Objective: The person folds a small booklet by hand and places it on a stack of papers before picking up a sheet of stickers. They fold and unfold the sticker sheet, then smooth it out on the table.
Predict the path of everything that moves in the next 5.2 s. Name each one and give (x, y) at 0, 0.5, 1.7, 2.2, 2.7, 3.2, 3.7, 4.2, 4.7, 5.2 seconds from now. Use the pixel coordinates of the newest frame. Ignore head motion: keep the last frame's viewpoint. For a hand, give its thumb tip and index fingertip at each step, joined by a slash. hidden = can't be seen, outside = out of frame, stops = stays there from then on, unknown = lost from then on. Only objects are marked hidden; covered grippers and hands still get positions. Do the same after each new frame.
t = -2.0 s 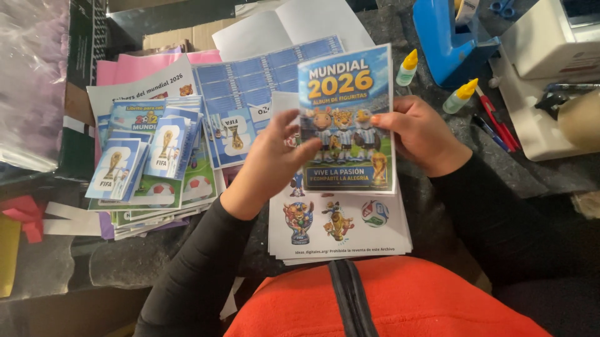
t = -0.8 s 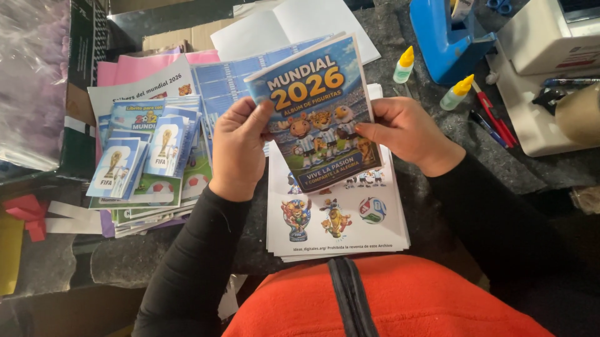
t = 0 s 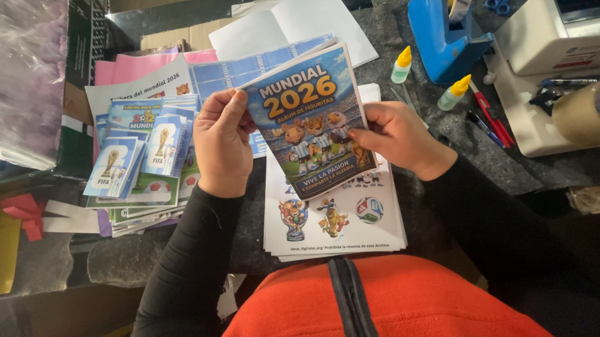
Mundial 2026 album booklet: (311, 119) (329, 91) (301, 67) (289, 73) (287, 71) (287, 70) (293, 68) stops
left hand: (236, 94)/(241, 96) (295, 118)/(301, 121) (278, 107)/(290, 100) (300, 124)/(308, 125) (302, 127)/(310, 119) (306, 132)/(311, 119) (308, 148)/(319, 126) (306, 148)/(317, 128) (306, 147)/(316, 132) (307, 145)/(316, 128)
right hand: (353, 134)/(344, 126) (366, 112)/(358, 107) (367, 106)/(363, 92) (358, 115)/(356, 94) (351, 124)/(352, 89) (351, 124)/(351, 91) (357, 117)/(356, 88) (357, 116)/(356, 87) (360, 112)/(357, 83) (360, 113)/(358, 82)

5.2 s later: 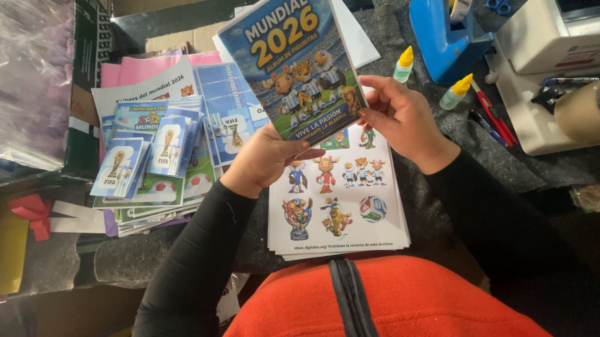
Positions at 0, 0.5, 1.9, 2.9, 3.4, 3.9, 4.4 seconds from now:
Mundial 2026 album booklet: (296, 66) (296, 66) (283, 88) (356, 43) outside outside outside
left hand: (307, 144)/(316, 127) (308, 145)/(318, 127) (211, 83)/(220, 86) (307, 123)/(314, 110) (309, 130)/(316, 121) (304, 131)/(307, 118) (278, 126)/(272, 115)
right hand: (361, 112)/(359, 81) (362, 112)/(358, 81) (356, 123)/(347, 94) (416, 84)/(410, 76) outside outside outside

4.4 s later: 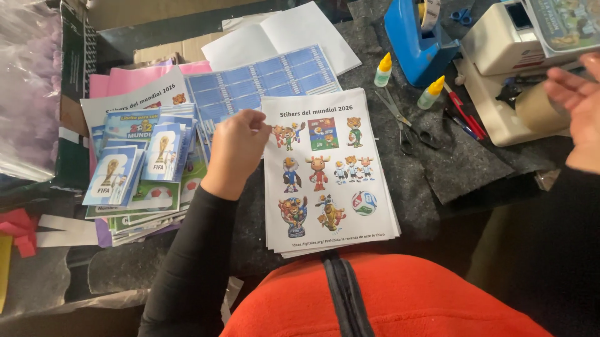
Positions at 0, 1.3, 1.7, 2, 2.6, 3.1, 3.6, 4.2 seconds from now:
left hand: (267, 127)/(261, 117) (282, 153)/(264, 118) (279, 155)/(266, 127) (279, 157)/(265, 128) (277, 148)/(255, 109) (275, 140)/(255, 105) (266, 127)/(251, 101) (264, 129)/(256, 107)
right hand: (591, 65)/(585, 62) (339, 138)/(344, 86) (341, 135)/(346, 84) (341, 136)/(351, 91) (344, 132)/(353, 88) (356, 111)/(359, 77) (351, 116)/(356, 79) (354, 110)/(356, 83)

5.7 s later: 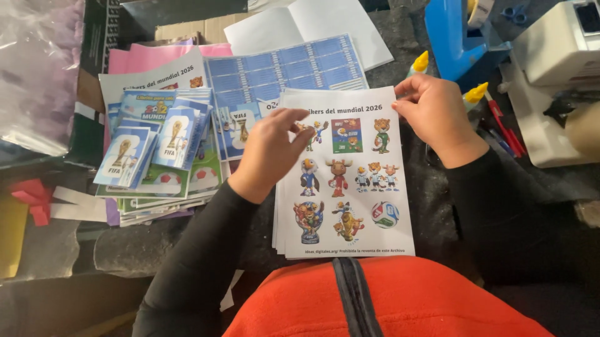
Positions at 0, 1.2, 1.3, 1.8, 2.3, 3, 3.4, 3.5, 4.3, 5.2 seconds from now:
blue foldable FIFA sheet: (122, 157) (128, 151) (129, 149) (95, 134) (333, 113) (377, 117) (367, 113) (359, 106) (354, 98) (339, 84)
left hand: (311, 133)/(306, 115) (144, 166)/(104, 153) (134, 164)/(96, 151) (62, 140)/(46, 133) (305, 118)/(297, 74) (347, 150)/(334, 92) (344, 139)/(328, 89) (334, 126)/(320, 87) (309, 103)/(306, 84) (259, 80)/(261, 84)
right hand: (393, 104)/(397, 93) (388, 104)/(394, 99) (387, 104)/(396, 98) (385, 105)/(399, 87) (371, 122)/(368, 111) (394, 116)/(381, 97) (394, 112)/(392, 102) (387, 104)/(387, 97) (387, 96)/(389, 95) (405, 83)/(408, 84)

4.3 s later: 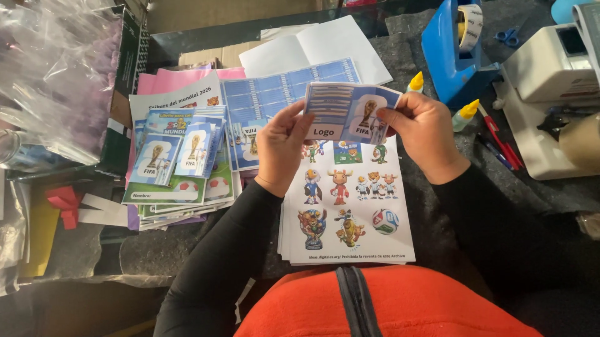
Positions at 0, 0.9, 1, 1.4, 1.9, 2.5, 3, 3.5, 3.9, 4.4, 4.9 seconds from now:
blue foldable FIFA sheet: (351, 113) (336, 101) (329, 98) (315, 102) (310, 108) (317, 119) (321, 125) (317, 127) (316, 125) stops
left hand: (310, 119)/(307, 102) (264, 98)/(266, 101) (251, 95)/(252, 98) (218, 87)/(225, 93) (216, 86)/(221, 87) (270, 108)/(253, 85) (323, 138)/(316, 109) (331, 149)/(324, 148) (335, 159)/(327, 153) (334, 162)/(326, 159) (334, 161)/(327, 159)
right hand: (381, 111)/(383, 110) (397, 100)/(400, 101) (400, 98)/(403, 100) (392, 106)/(394, 93) (385, 117)/(384, 92) (379, 123)/(375, 101) (372, 140)/(363, 119) (364, 159)/(358, 124) (364, 159)/(358, 132) (372, 149)/(366, 135) (372, 138)/(371, 131)

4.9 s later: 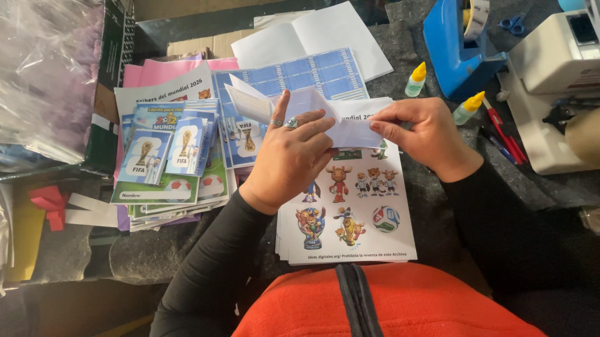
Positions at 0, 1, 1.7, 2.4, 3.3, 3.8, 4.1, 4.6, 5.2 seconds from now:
blue foldable FIFA sheet: (317, 110) (355, 124) (336, 135) (336, 132) (333, 131) (334, 132) (335, 134) (336, 135) (336, 140)
left hand: (334, 153)/(327, 151) (284, 147)/(269, 143) (290, 111)/(245, 86) (347, 164)/(344, 118) (357, 189)/(336, 123) (352, 190)/(334, 124) (346, 167)/(331, 118) (356, 133)/(334, 97) (360, 117)/(324, 81)
right hand: (373, 128)/(372, 120) (418, 131)/(401, 80) (376, 125)/(373, 122) (355, 155)/(345, 111) (343, 174)/(347, 117) (345, 175)/(347, 116) (337, 186)/(337, 129) (331, 212)/(324, 150) (329, 216)/(325, 148)

